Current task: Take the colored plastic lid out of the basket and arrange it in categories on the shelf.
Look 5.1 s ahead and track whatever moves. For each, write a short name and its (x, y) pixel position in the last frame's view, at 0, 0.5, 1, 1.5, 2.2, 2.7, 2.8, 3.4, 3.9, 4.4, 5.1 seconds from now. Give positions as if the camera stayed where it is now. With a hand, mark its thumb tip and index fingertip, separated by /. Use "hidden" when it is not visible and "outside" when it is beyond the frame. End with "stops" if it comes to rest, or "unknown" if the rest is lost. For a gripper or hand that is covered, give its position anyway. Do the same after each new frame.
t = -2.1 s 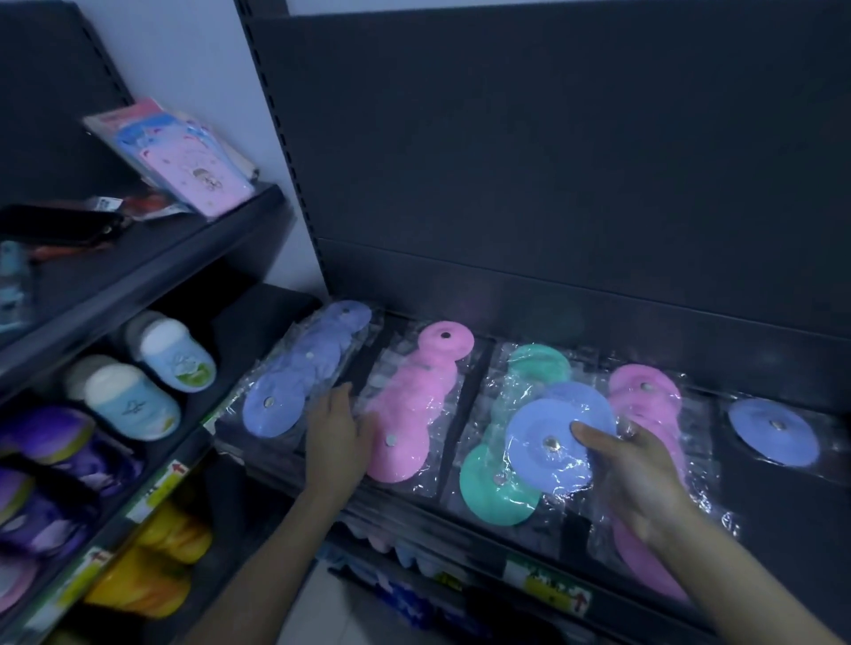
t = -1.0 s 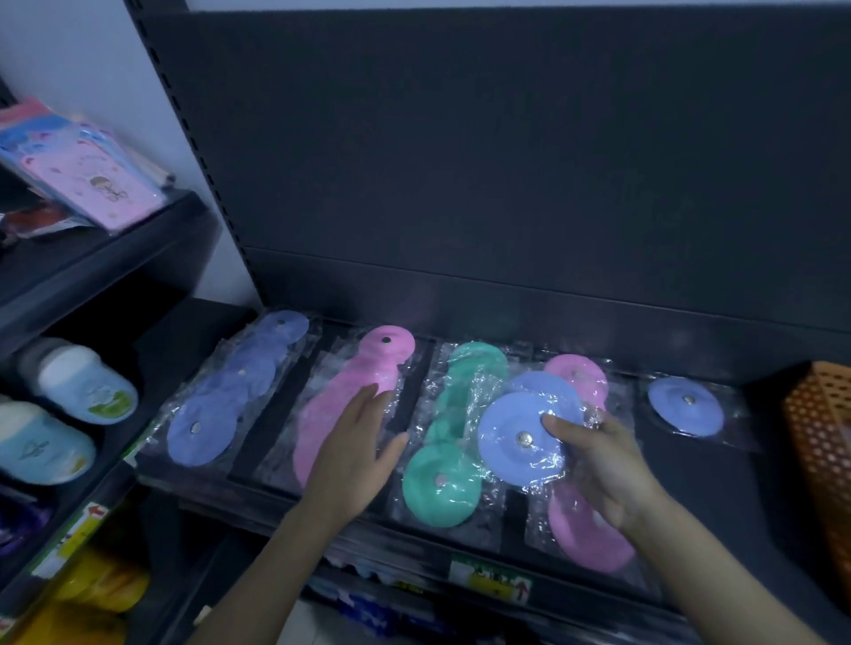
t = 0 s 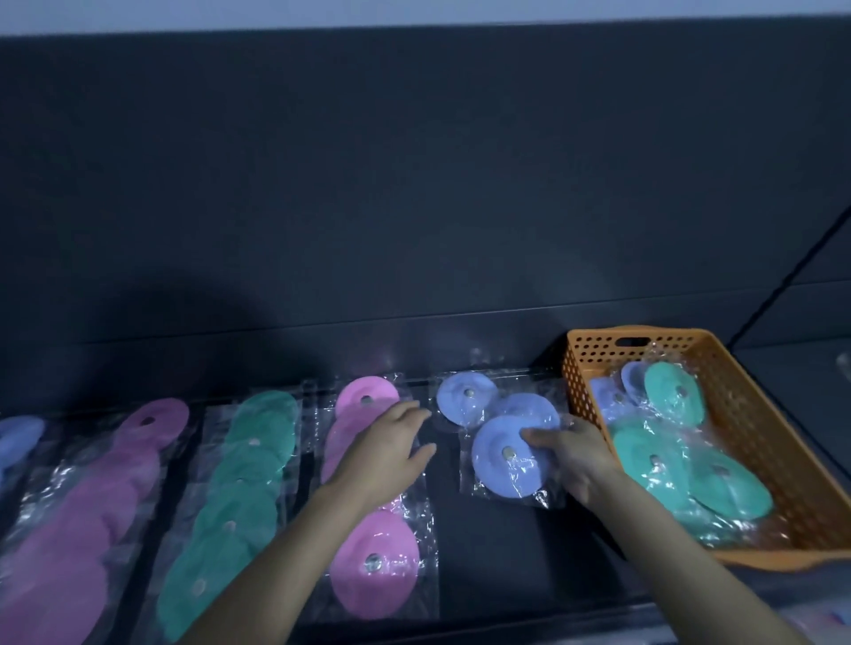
pair of wrapped blue lids: (515, 446) (491, 455) (490, 457) (490, 461) (491, 460) (497, 465) stops
orange plastic basket: (705, 443) (705, 443) (705, 443) (705, 443) (705, 443) (705, 443) (705, 443) (679, 451) (684, 455) (707, 450) (830, 436)
wrapped green lid: (652, 463) (652, 463) (652, 463) (652, 463) (652, 463) (652, 463) (652, 463) (647, 470) (643, 478) (681, 475) (833, 423)
left hand: (434, 438)/(431, 401) (465, 436)/(453, 397) (485, 497)/(476, 408) (491, 504)/(490, 418) (498, 468)/(488, 410) (531, 445)/(510, 395) (561, 437)/(540, 386) (652, 457)/(620, 387) (644, 451)/(612, 391) (666, 461)/(648, 390) (833, 424)/(797, 389)
right hand: (521, 438)/(523, 427) (496, 447)/(531, 407) (495, 480)/(509, 412) (535, 417)/(543, 438) (527, 412)/(528, 415) (542, 378)/(536, 370) (582, 381)/(572, 370) (669, 461)/(676, 459) (669, 454)/(668, 435) (709, 447)/(728, 456) outside

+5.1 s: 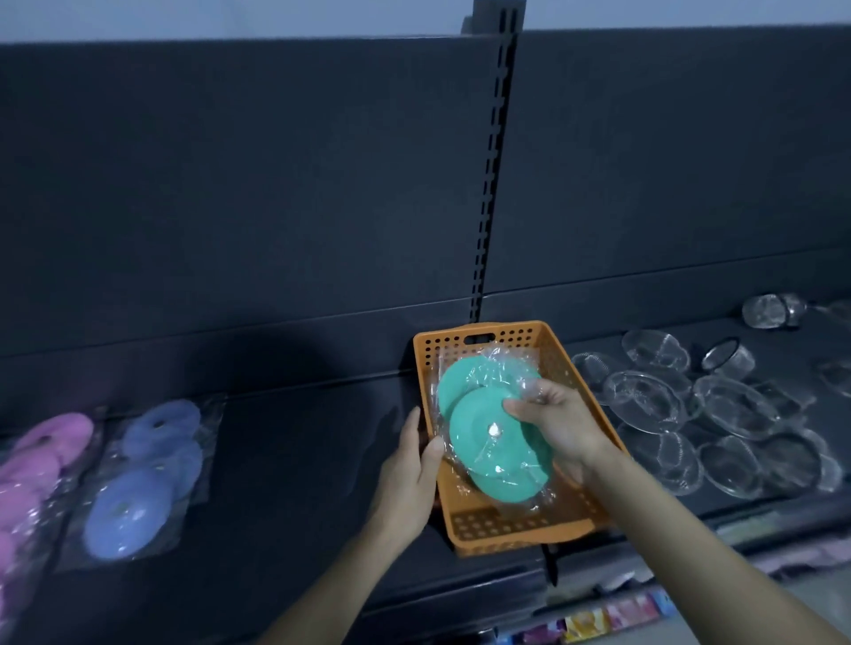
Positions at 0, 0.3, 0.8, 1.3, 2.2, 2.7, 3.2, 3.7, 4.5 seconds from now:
orange plastic basket: (513, 442) (517, 444) (536, 432) stops
wrapped green lid: (509, 472) (517, 441) (330, 440) (246, 488) (203, 476) (212, 456) (172, 468) (144, 472) (142, 415)
wrapped green lid: (492, 430) (499, 416) (383, 387) (337, 479) (322, 456) (251, 501) (218, 507) (204, 494) (176, 441)
wrapped green lid: hidden hidden hidden hidden (333, 522) (323, 524) (342, 493) (348, 423) (218, 464)
wrapped green lid: hidden hidden hidden hidden (181, 509) (181, 509) (181, 509) (181, 509) (276, 469)
left hand: (439, 435)/(428, 400) (420, 384)/(442, 408) (304, 391)/(331, 447) (216, 487)/(239, 485) (179, 484)/(183, 463) (230, 479)/(212, 464) (187, 493)/(176, 474) (170, 487)/(166, 466) (186, 451)/(156, 428)
right hand: (504, 407)/(515, 416) (510, 385)/(500, 364) (402, 426)/(356, 413) (372, 468)/(330, 456) (365, 419)/(357, 417) (306, 482)/(311, 460) (350, 492)/(362, 482) (355, 439)/(371, 439) (345, 452)/(357, 427)

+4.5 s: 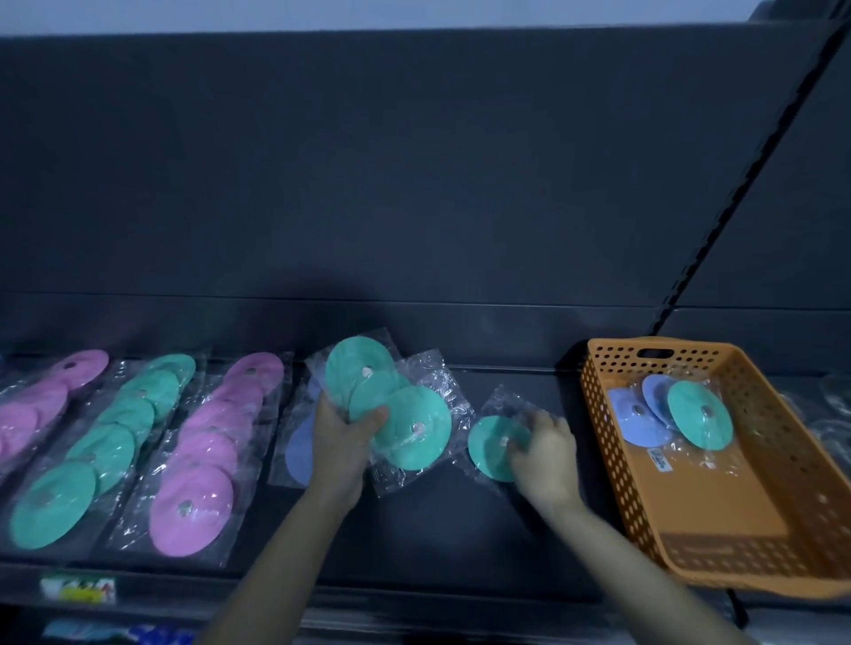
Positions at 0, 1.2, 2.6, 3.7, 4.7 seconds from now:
wrapped green lid: (359, 370) (432, 379) stops
wrapped green lid: (380, 398) (439, 399) stops
wrapped green lid: (414, 427) (449, 427) (448, 429) (441, 437) (441, 437)
wrapped green lid: (499, 447) (462, 456) (444, 474) (430, 489) (434, 472)
left hand: (387, 409)/(363, 383) (425, 403)/(414, 374) (442, 400)/(432, 381) (451, 464)/(451, 393) (662, 394)/(660, 372)
right hand: (513, 441)/(523, 419) (486, 462)/(494, 458) (481, 474)/(490, 464) (478, 485)/(489, 491) (663, 429)/(693, 382)

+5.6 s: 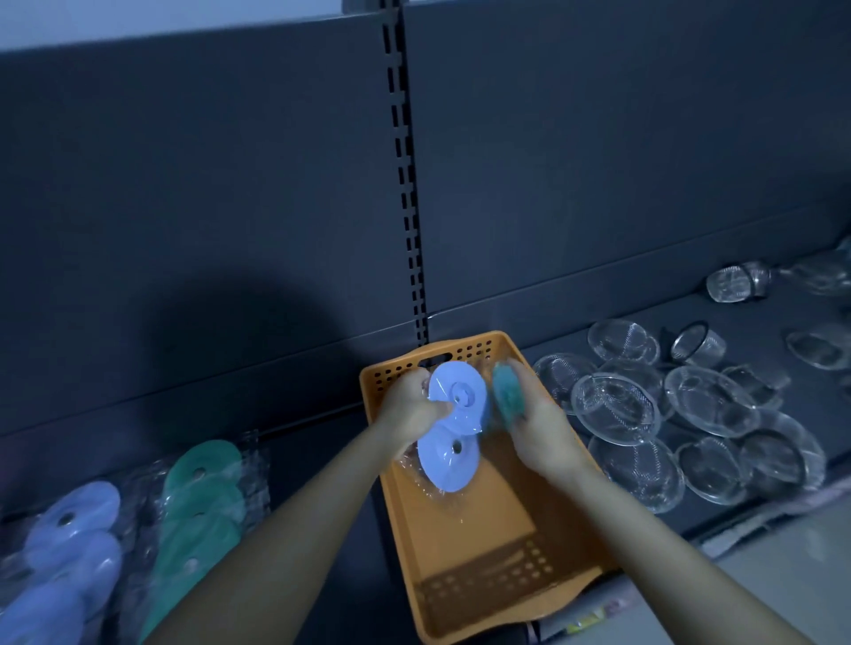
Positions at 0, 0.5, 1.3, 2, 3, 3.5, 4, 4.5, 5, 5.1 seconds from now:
single wrapped green lid: (507, 392) (447, 370) (293, 436) (293, 419) (342, 516) (352, 518) stops
wrapped blue lid: (448, 453) (364, 458) (231, 555) (161, 521) (90, 527) (79, 587) outside outside outside outside
wrapped blue lid: (456, 394) (354, 375) (208, 468) (215, 475) (144, 555) outside outside outside outside outside
left hand: (449, 404)/(439, 398) (345, 397)/(334, 383) (192, 509)/(180, 474) (142, 536)/(152, 510) (89, 568)/(93, 535) outside/(41, 635) outside outside outside/(19, 640) outside/(11, 620)
right hand: (514, 408)/(505, 359) (463, 396)/(425, 373) (253, 473)/(255, 481) (277, 465)/(252, 433) (308, 596)/(318, 529) (169, 592)/(184, 600) outside outside (84, 623)/(96, 632) (115, 584)/(102, 609)

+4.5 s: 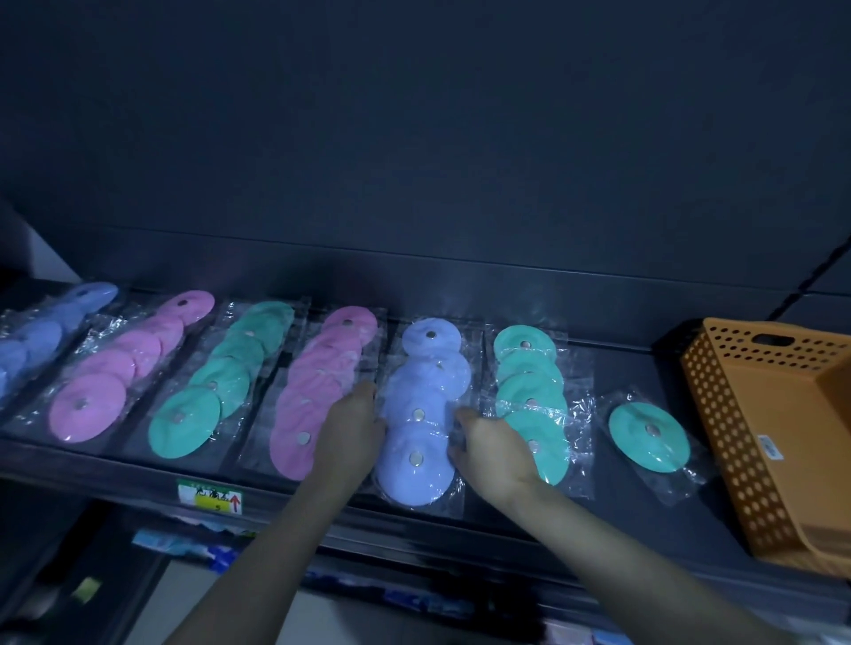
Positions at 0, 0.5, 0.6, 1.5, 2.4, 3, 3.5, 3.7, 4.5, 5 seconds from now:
left hand: (372, 421)/(372, 408) (445, 457)/(430, 392) (447, 441)/(429, 377) (456, 443)/(439, 379) (461, 465)/(454, 404) (357, 409)/(351, 380) (349, 407)/(340, 388) (353, 412)/(343, 389) (386, 407)/(388, 385) (396, 396)/(388, 375)
right hand: (464, 436)/(461, 425) (482, 401)/(484, 411) (497, 388)/(498, 398) (456, 339)/(454, 343) (441, 346)/(427, 330) (373, 457)/(369, 394) (383, 483)/(371, 415) (384, 474)/(373, 408) (411, 443)/(427, 386) (431, 418)/(441, 381)

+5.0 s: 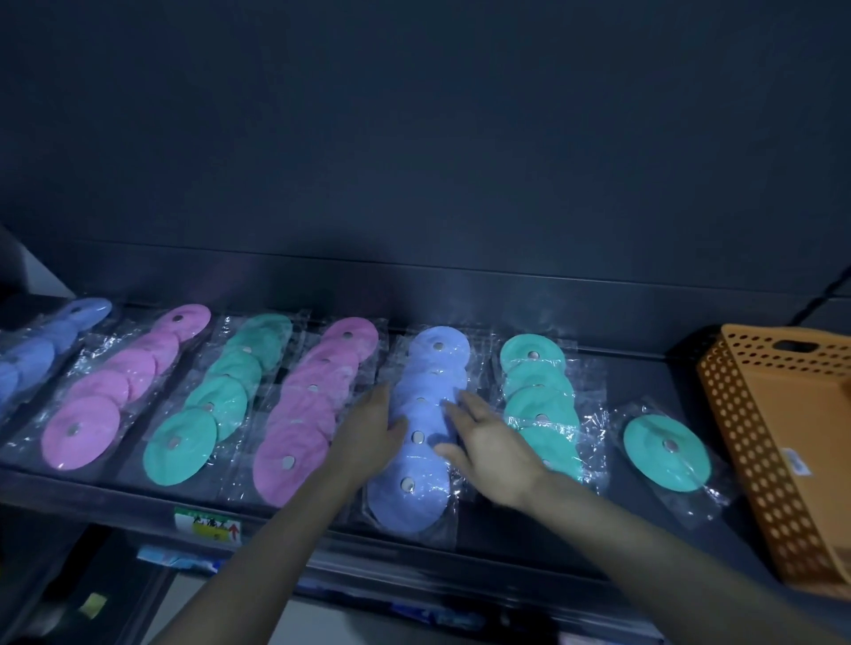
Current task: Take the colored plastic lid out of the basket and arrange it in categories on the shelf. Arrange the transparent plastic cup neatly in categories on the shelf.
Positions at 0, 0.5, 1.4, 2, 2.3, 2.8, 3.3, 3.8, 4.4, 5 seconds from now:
orange plastic basket: (795, 452) (795, 452) (795, 452) (795, 452) (795, 452) (795, 452) (795, 452) (795, 452) (845, 470) outside
single wrapped green lid: (666, 452) (666, 452) (646, 442) (664, 434) (586, 481) (551, 506) (557, 509) (566, 517) stops
left hand: (399, 415)/(390, 392) (429, 378)/(412, 339) (483, 424)/(468, 402) (535, 500)/(548, 431) (513, 439)/(528, 426) (533, 514)/(534, 456) (564, 505)/(544, 451) (713, 449)/(694, 400) (809, 450)/(794, 447) outside
right hand: (437, 440)/(446, 398) (463, 378)/(483, 352) (635, 450)/(651, 420) (633, 450)/(689, 413) (576, 536)/(582, 433) (561, 534)/(547, 464) (582, 515)/(573, 454) (817, 468)/(797, 429) outside outside

